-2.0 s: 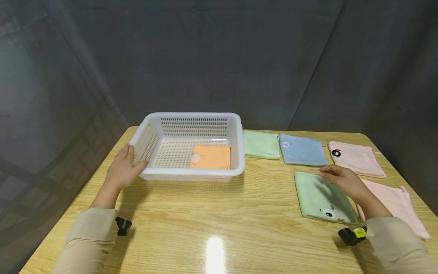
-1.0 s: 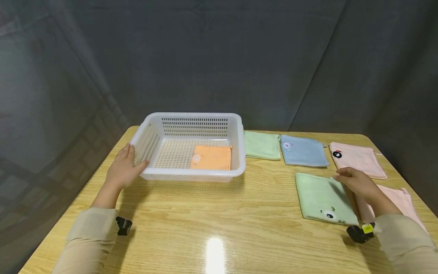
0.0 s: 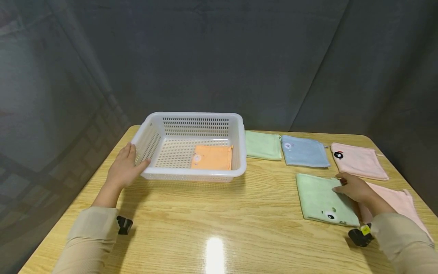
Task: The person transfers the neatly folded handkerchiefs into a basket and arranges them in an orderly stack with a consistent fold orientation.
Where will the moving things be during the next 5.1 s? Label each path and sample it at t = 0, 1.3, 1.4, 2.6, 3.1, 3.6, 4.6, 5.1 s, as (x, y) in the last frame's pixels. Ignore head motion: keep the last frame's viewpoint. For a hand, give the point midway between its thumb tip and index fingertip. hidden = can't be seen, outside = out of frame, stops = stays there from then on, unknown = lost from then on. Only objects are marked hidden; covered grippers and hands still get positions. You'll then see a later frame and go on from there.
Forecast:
green handkerchief with bear face: (326, 199) (325, 199) (325, 198) (323, 195) (321, 193) (317, 191) (314, 182) (310, 179)
right hand: (339, 185) (337, 185) (338, 186) (336, 174) (335, 171) (334, 170) (334, 162) (332, 158)

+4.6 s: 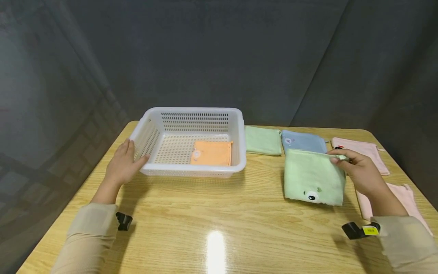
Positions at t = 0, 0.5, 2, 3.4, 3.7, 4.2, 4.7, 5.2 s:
green handkerchief with bear face: (314, 177) (311, 174) (293, 157) (275, 144) (273, 142) (267, 139) (260, 136) (252, 135)
right hand: (335, 157) (333, 153) (316, 133) (296, 118) (294, 116) (288, 113) (280, 111) (271, 109)

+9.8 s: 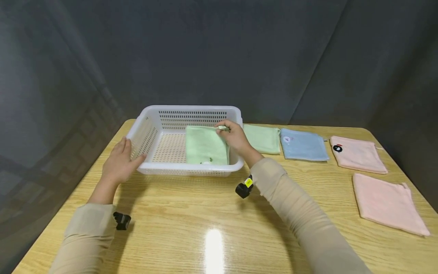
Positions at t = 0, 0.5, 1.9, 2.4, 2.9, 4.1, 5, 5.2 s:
right hand: (218, 128) (217, 132) (219, 135) (223, 133) (224, 127) (231, 122) (239, 132) (242, 135)

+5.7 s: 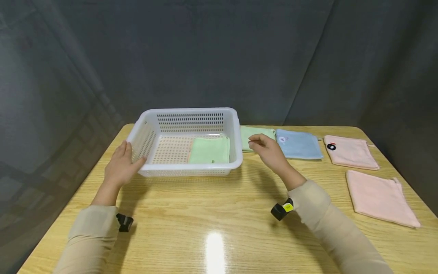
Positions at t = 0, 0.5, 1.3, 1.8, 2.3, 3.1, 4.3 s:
right hand: (252, 141) (268, 145) (294, 152) (308, 155) (318, 163) (344, 170) (376, 180)

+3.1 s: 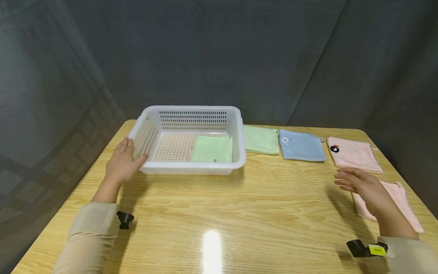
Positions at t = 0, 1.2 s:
right hand: (347, 173) (379, 184)

